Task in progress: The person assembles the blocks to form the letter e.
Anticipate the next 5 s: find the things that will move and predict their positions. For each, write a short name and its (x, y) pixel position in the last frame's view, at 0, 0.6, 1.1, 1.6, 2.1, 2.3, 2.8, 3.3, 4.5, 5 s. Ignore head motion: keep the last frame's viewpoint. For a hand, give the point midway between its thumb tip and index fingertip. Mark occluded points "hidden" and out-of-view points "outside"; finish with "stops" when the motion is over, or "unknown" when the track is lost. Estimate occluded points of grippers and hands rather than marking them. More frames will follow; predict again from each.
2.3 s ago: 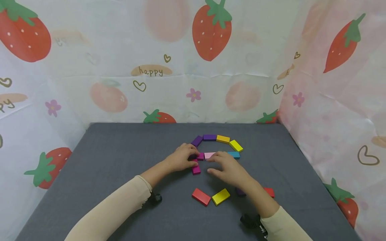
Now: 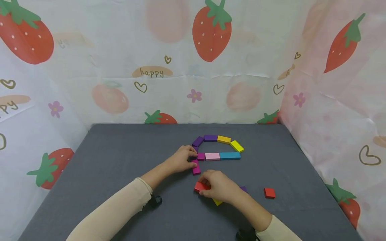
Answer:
long red block: (201, 188) (204, 180) (204, 179) (204, 178) (204, 179) (204, 179) (205, 178) (206, 180) stops
left hand: (195, 158) (195, 158) (196, 158) (196, 157) (196, 158) (196, 158) (196, 160) (199, 169) (202, 175) (202, 175)
right hand: (197, 184) (199, 176) (200, 175) (199, 175) (199, 175) (199, 175) (199, 175) (204, 175) (215, 192) (216, 193)

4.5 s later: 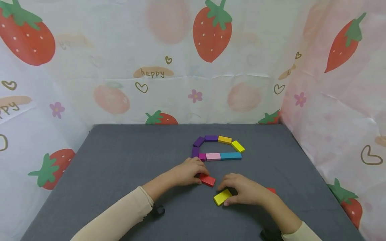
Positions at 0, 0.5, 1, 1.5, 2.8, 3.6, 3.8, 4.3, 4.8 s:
long yellow block: (223, 197) (222, 197) (224, 192) (224, 187) stops
right hand: (216, 192) (217, 193) (218, 189) (219, 184) (218, 182) (218, 182) (219, 181) (227, 178) (234, 181)

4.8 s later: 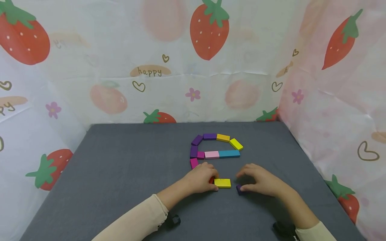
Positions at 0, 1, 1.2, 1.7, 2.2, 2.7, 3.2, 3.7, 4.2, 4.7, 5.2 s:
small purple block: (240, 190) (240, 190) (241, 190) (240, 188) (237, 184) stops
right hand: (232, 179) (234, 185) (234, 185) (233, 184) (230, 181) (228, 180) (227, 179) (240, 172) (255, 179) (261, 186) (260, 186)

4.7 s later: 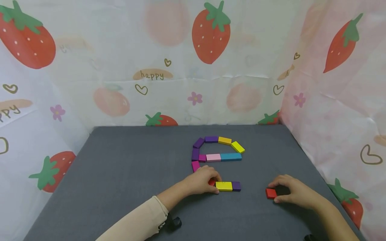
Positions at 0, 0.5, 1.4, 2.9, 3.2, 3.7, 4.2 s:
small red block: (271, 193) (270, 193) (255, 184) (244, 185) stops
left hand: (217, 182) (217, 182) (217, 182) (217, 183) (216, 183) (217, 181) (212, 176)
right hand: (263, 189) (262, 189) (248, 181) (237, 182) (237, 182) (238, 178) (245, 173)

